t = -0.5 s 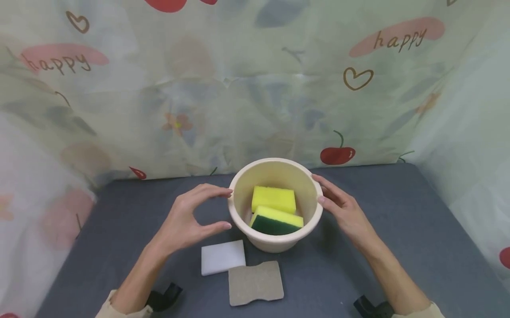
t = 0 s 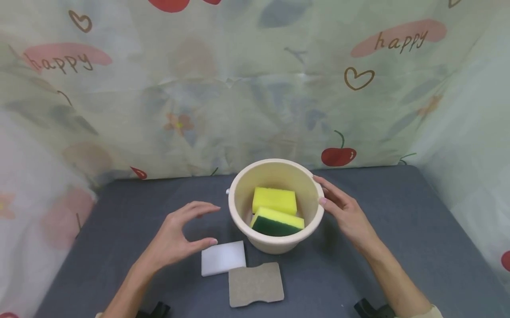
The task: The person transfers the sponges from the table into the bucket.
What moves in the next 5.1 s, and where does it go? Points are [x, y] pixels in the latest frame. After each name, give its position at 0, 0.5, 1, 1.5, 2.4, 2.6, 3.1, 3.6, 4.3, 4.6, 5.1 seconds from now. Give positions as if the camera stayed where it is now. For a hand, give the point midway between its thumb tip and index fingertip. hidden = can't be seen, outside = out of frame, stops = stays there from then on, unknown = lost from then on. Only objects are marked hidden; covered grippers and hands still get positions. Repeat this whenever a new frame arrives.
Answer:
white sponge: [223, 258] [223, 258] [223, 258] [223, 256] [210, 249] [207, 241] [198, 228] [200, 209] [233, 190] [246, 187] [265, 186]
left hand: [221, 222] [220, 236] [222, 250] [227, 256] [215, 244] [211, 239] [201, 228] [203, 211] [233, 192] [245, 188] [264, 185]

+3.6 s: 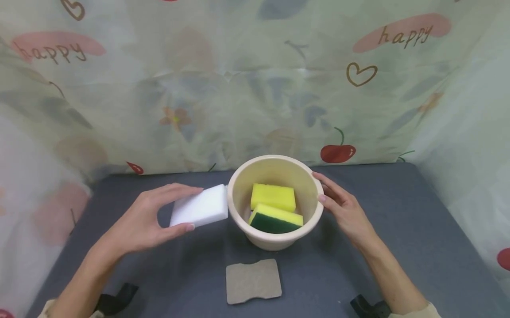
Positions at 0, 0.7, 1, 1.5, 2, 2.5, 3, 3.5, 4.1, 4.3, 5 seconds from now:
white sponge: [199, 207] [233, 188] [246, 185] [265, 184] [277, 186] [281, 189] [278, 195] stops
left hand: [201, 208] [233, 189] [244, 186] [264, 182] [273, 186] [278, 189] [278, 188] [267, 180] [243, 184] [229, 189] [216, 218]

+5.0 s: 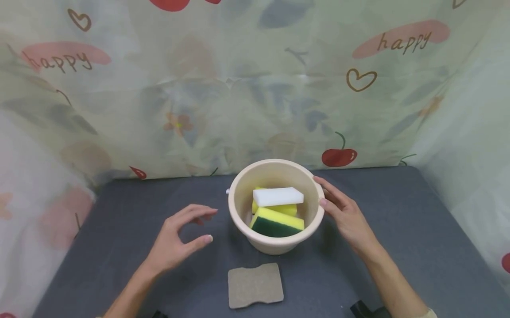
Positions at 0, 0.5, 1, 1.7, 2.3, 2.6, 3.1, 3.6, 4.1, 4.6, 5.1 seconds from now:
gray and yellow contoured sponge: [255, 285] [255, 285] [255, 285] [256, 285] [255, 285] [252, 284] [249, 288] [254, 281] [264, 262] [268, 236] [274, 211]
left hand: [217, 221] [227, 243] [239, 271] [253, 282] [255, 281] [253, 279] [248, 280] [250, 273] [258, 253] [262, 230] [267, 209]

